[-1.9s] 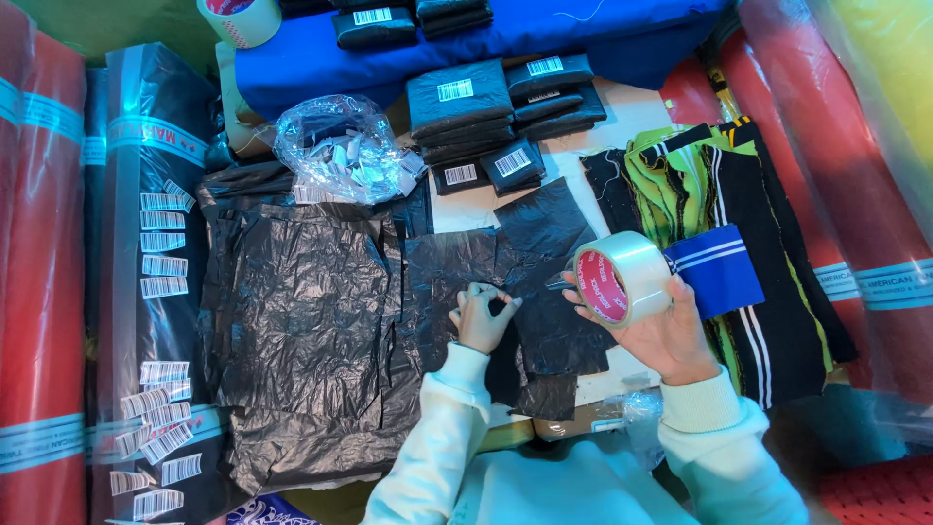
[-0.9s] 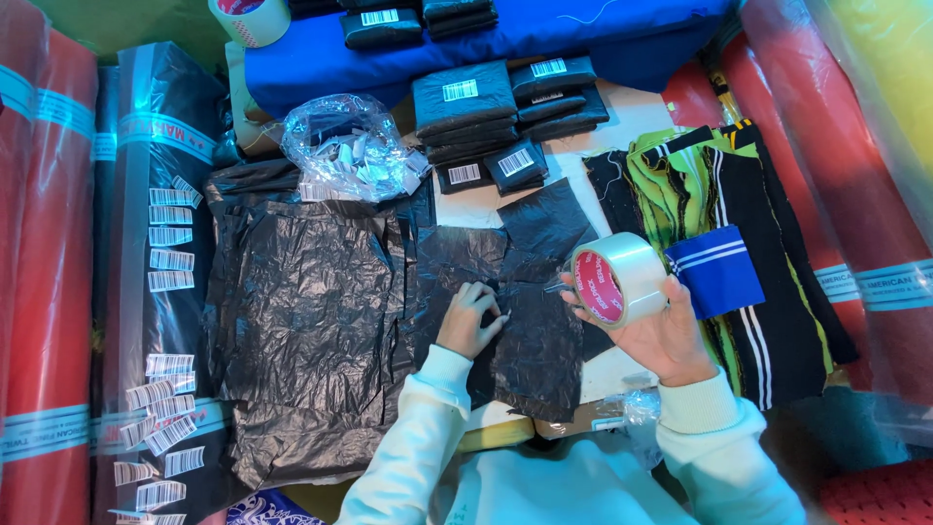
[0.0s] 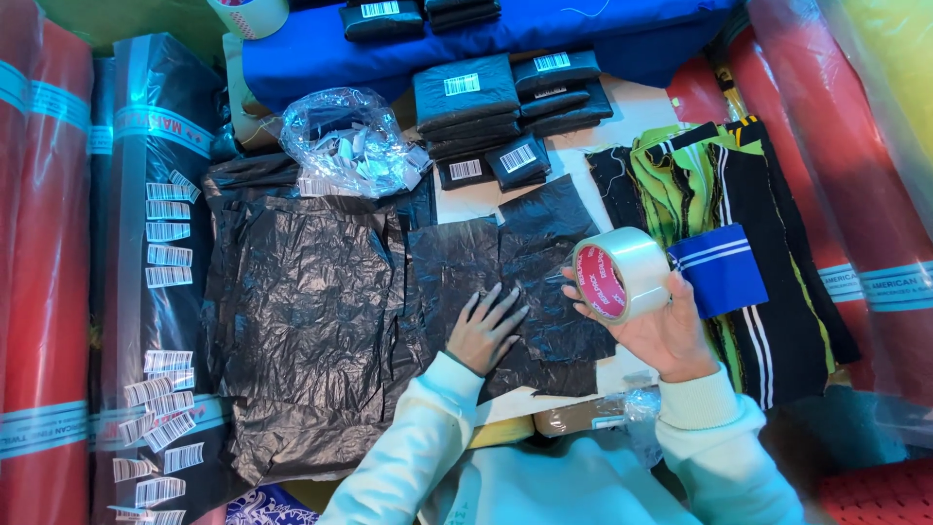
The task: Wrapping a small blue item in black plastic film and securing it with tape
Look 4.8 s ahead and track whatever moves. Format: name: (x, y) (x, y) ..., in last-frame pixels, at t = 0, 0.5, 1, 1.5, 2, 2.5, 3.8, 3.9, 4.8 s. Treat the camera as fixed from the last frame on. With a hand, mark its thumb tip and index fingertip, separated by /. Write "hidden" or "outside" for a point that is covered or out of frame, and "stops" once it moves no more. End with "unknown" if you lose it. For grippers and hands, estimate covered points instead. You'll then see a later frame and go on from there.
clear packing tape roll: (622, 274) (618, 276) (613, 280) (615, 282) (616, 281) (614, 282) (612, 303) (604, 310) (565, 387)
left hand: (519, 333)/(528, 309) (515, 322)/(525, 302) (532, 334)/(530, 297) (525, 326)/(524, 291) (528, 331)/(527, 292) (533, 335)/(528, 294) (525, 263)/(527, 267) (516, 250)/(518, 252) (517, 251)/(510, 253)
right hand: (679, 270)/(607, 245) (675, 273)/(606, 249) (669, 276)/(602, 252) (669, 279)/(602, 255) (670, 277)/(603, 252) (668, 278)/(602, 254) (674, 294)/(595, 279) (657, 302)/(583, 286) (603, 379)/(570, 362)

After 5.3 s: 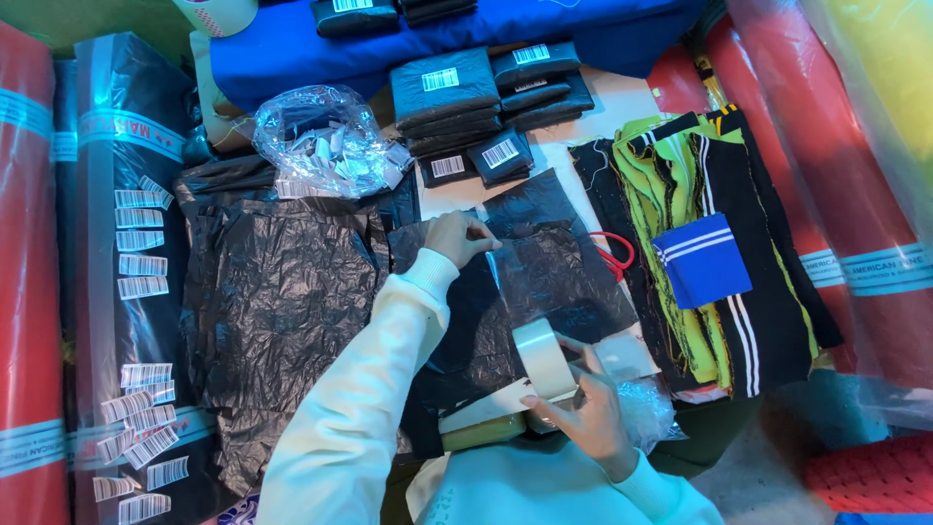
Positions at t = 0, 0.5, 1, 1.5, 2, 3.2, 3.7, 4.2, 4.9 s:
clear packing tape roll: (544, 362) (531, 343) (528, 334) (532, 321) (548, 316) (569, 347) (573, 389) (559, 368) (525, 290)
small black plastic film piece: (545, 277) (545, 277) (545, 277) (545, 277) (545, 277) (565, 271) (535, 242) (549, 226) (627, 152)
left hand: (501, 243)/(495, 244) (499, 247)/(490, 247) (496, 248)/(488, 248) (486, 249)/(481, 238) (481, 310)/(486, 305) (513, 250)/(485, 240) (474, 225)/(442, 218) (496, 196)/(461, 187) (549, 194)/(522, 169)
right hand: (530, 398)/(539, 375) (517, 378)/(532, 358) (514, 365)/(538, 355) (521, 317)/(559, 341) (547, 305)/(578, 339) (558, 361)/(575, 347) (566, 395)/(597, 407) (542, 386)/(565, 384) (513, 331)/(519, 317)

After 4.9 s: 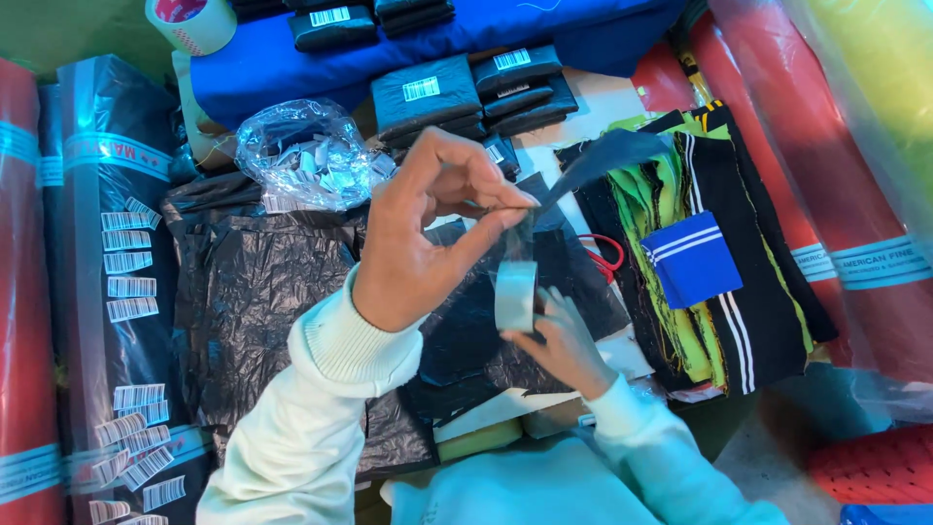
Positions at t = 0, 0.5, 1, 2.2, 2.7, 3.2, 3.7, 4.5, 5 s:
clear packing tape roll: (516, 296) (555, 193) (549, 184) (519, 200) (518, 200) (480, 229) (495, 223) (513, 205) (528, 193)
small black plastic film piece: (604, 160) (598, 278) (528, 307) (523, 305) (529, 313) (529, 329) stops
left hand: (519, 211)/(489, 187) (510, 335)/(529, 336) (463, 368)/(478, 356) (448, 362)/(460, 342) (501, 337)/(479, 299) (504, 343)/(478, 301) stops
right hand: (505, 338)/(511, 324) (531, 249)/(534, 242) (536, 220)/(544, 189) (535, 224)/(530, 208) (544, 229)/(537, 213) (492, 295)/(477, 269) (503, 276)/(493, 260) (533, 188)/(520, 182) (540, 177)/(538, 178)

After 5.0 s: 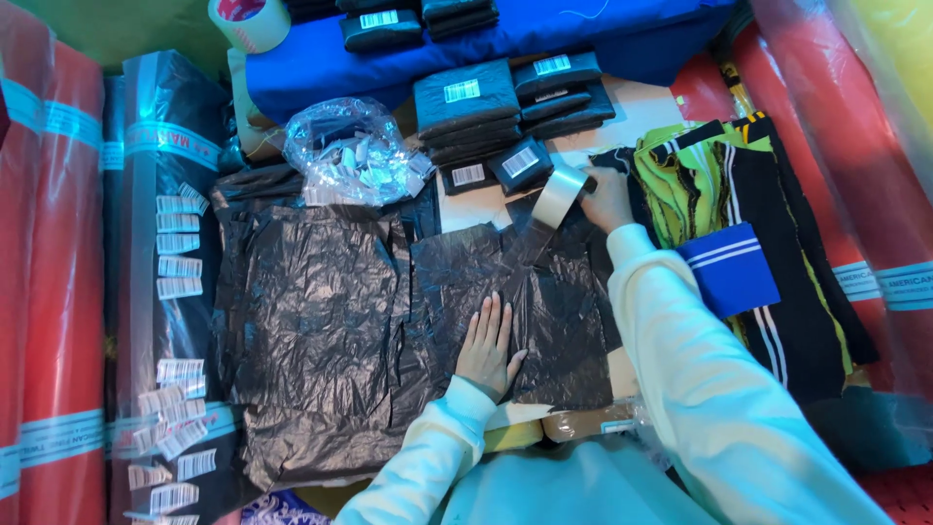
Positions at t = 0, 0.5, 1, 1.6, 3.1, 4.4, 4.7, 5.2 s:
red-handled scissors: hidden hidden hidden (631, 245) (657, 209) (614, 277) (589, 273) (574, 269)
left hand: (526, 351)/(508, 306) (533, 357)/(516, 311) (515, 338)/(512, 300) (562, 194)/(554, 184) (531, 209)/(533, 202) (533, 202)/(533, 195) stops
right hand: (573, 181)/(571, 182) (582, 189)/(575, 169) (587, 193)/(582, 175) (629, 268)/(630, 252) (666, 248)/(667, 200) (602, 313)/(622, 285) (578, 301)/(589, 275) (566, 285)/(573, 273)

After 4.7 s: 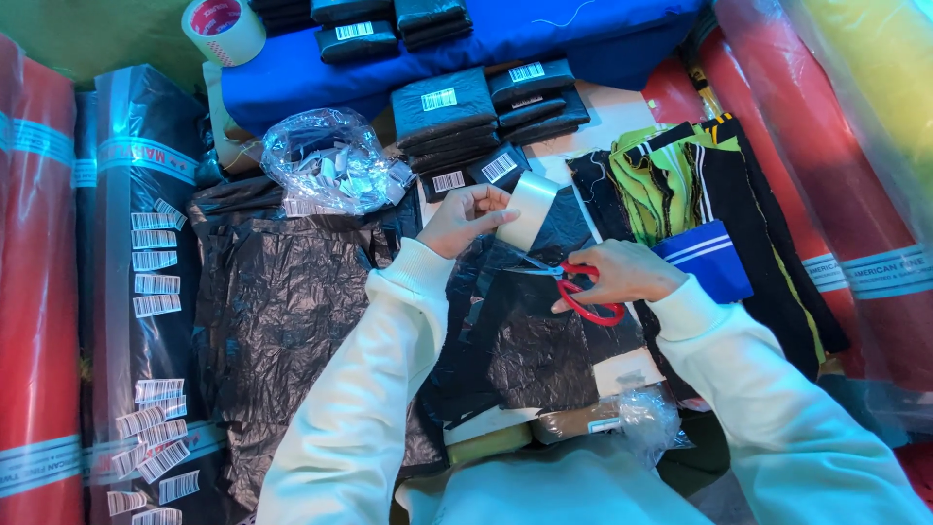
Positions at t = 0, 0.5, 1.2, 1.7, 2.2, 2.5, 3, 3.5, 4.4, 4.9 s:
clear packing tape roll: (526, 210) (529, 210) (531, 213) (528, 204) (506, 204) (479, 195) (414, 247) (401, 252) (422, 208) (421, 207)
red-handled scissors: (566, 279) (552, 275) (552, 277) (557, 279) (563, 284) (560, 285) (573, 284) (580, 284) (576, 280) (594, 256)
small black plastic film piece: (534, 330) (535, 330) (536, 333) (536, 333) (536, 333) (535, 328) (527, 311) (528, 309) (525, 308) (503, 339)
left hand: (513, 213)/(513, 205) (517, 212)/(517, 203) (518, 216)/(518, 206) (515, 207)/(514, 199) (492, 188)/(489, 186) (446, 180)/(460, 174) (403, 247)/(386, 215) (351, 245)/(349, 227) (470, 244)/(414, 221) (493, 331)/(489, 323)
right hand: (559, 306)/(570, 279) (547, 291)/(554, 278) (541, 293)/(555, 293) (542, 297)/(565, 296) (549, 298)/(567, 301) (551, 300)/(565, 302) (560, 308)/(584, 307) (562, 308)/(588, 309) (558, 298)/(584, 301) (581, 274)/(599, 269)

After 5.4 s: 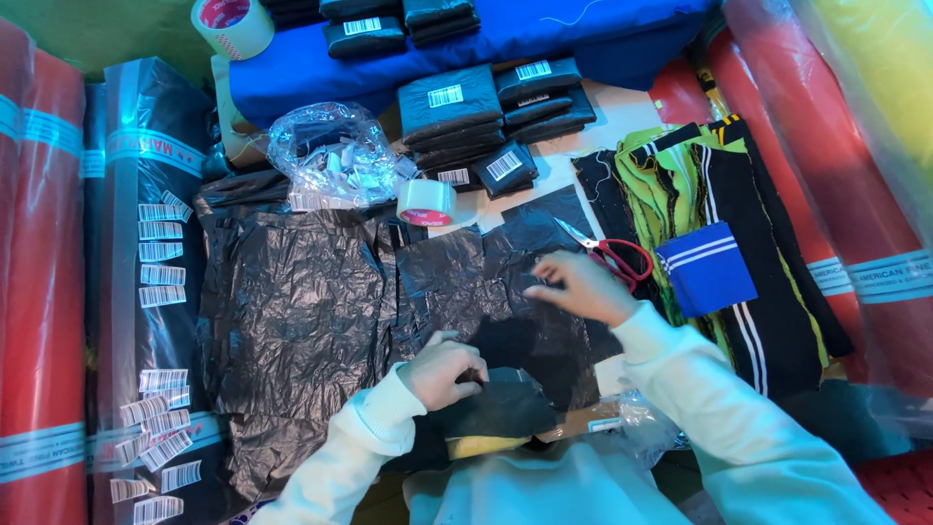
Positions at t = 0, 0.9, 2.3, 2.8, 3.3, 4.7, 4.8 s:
small black plastic film piece: (491, 404) (586, 260) (579, 255) (584, 230) (580, 244) stops
wide black plastic film sheet: (481, 302) (514, 324) (506, 312) stops
left hand: (480, 387)/(481, 388) (496, 314)/(499, 321) (473, 323)/(476, 294) (504, 333)/(483, 275) (491, 307)/(481, 267) (466, 301)/(469, 270) (466, 300)/(468, 270)
right hand: (528, 293)/(535, 277) (617, 212)/(635, 223) (609, 237)/(615, 225) (613, 219)/(607, 212) (563, 274)/(577, 278) (500, 320)/(497, 299) (497, 322)/(488, 306)

